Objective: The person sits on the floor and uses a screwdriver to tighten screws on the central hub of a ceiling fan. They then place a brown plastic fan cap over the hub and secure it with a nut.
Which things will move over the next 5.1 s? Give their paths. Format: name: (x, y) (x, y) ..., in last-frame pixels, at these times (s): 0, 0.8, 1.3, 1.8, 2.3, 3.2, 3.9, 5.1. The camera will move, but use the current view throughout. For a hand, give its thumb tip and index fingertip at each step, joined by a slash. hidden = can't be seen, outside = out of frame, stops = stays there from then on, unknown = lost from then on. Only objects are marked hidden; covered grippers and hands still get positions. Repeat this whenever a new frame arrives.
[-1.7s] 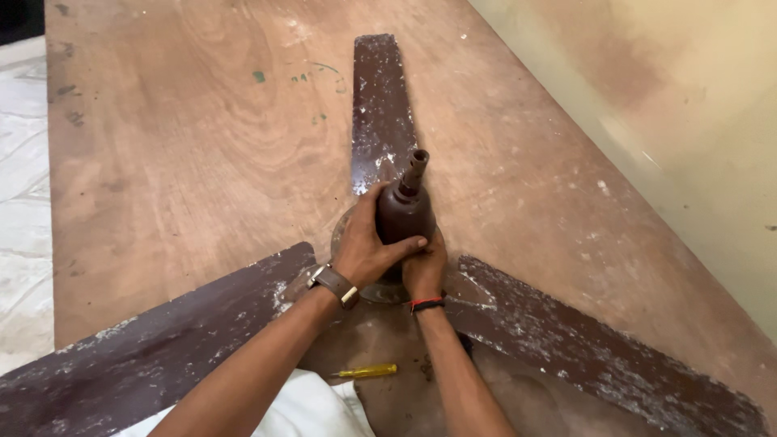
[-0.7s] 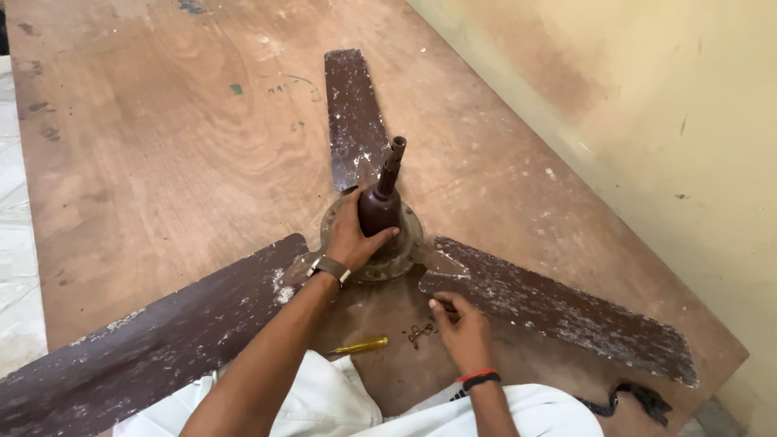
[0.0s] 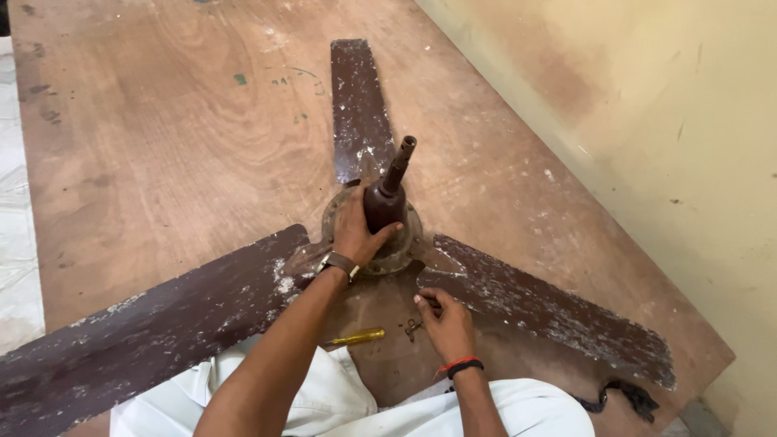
small metal screw: hidden hidden hidden hidden hidden hidden (430, 287) (407, 294)
left hand: (399, 227)/(363, 182) (372, 247)/(339, 200) (345, 316)/(342, 296) (343, 318)/(341, 300) (345, 320)/(344, 302) stops
right hand: (418, 298)/(422, 292) (435, 288)/(435, 288) (427, 306)/(431, 300) (443, 311)/(446, 309) (421, 326)/(423, 320) (421, 336)/(427, 338) (437, 294)/(435, 285) (411, 304)/(411, 290)

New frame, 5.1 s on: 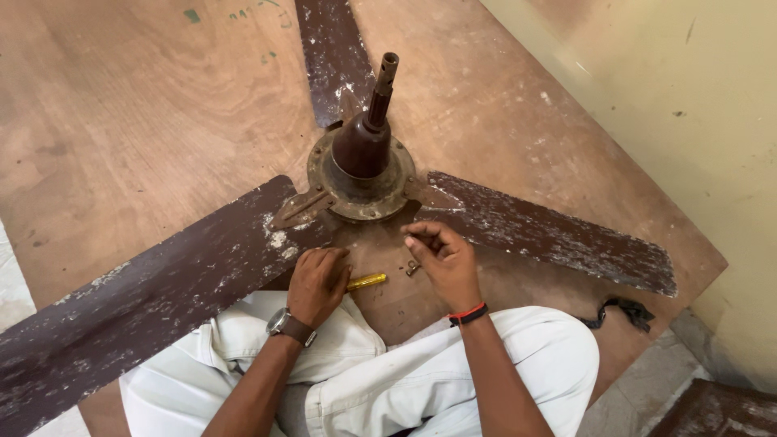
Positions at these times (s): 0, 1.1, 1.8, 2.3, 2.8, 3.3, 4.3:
brown plastic fan cap: (362, 147) (372, 149) (376, 143) (374, 154) stops
small metal screw: (407, 234) hidden (410, 173) (391, 144) stops
left hand: (347, 269)/(345, 252) (400, 96)/(384, 61) (390, 159)/(375, 105) (387, 165)/(377, 108) stops
right hand: (411, 244)/(410, 230) (390, 244)/(390, 234) (412, 177)/(414, 167) (395, 148)/(398, 140) (394, 147)/(396, 139) (393, 146)/(398, 142) (393, 147)/(403, 136)

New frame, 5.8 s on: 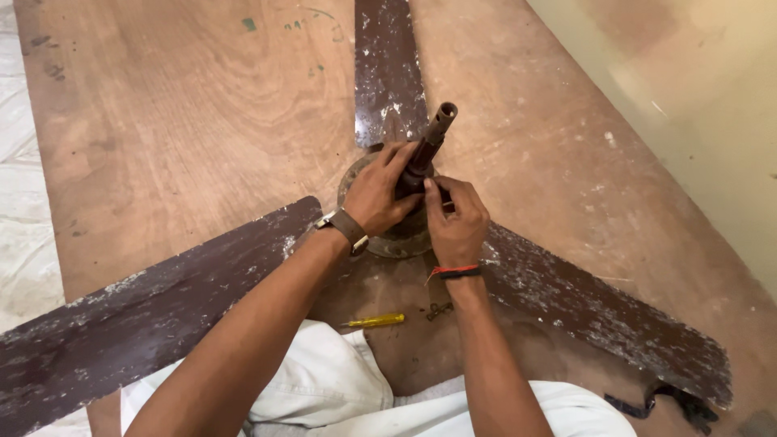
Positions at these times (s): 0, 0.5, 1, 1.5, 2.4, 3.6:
yellow screwdriver: (376, 320) (376, 320) (376, 320) (376, 320) (445, 248) (451, 212)
right hand: (430, 182)/(436, 180) (427, 185)/(438, 179) (425, 190)/(438, 177) (440, 185)/(439, 195) (455, 253)/(457, 243) (467, 215)/(457, 218)

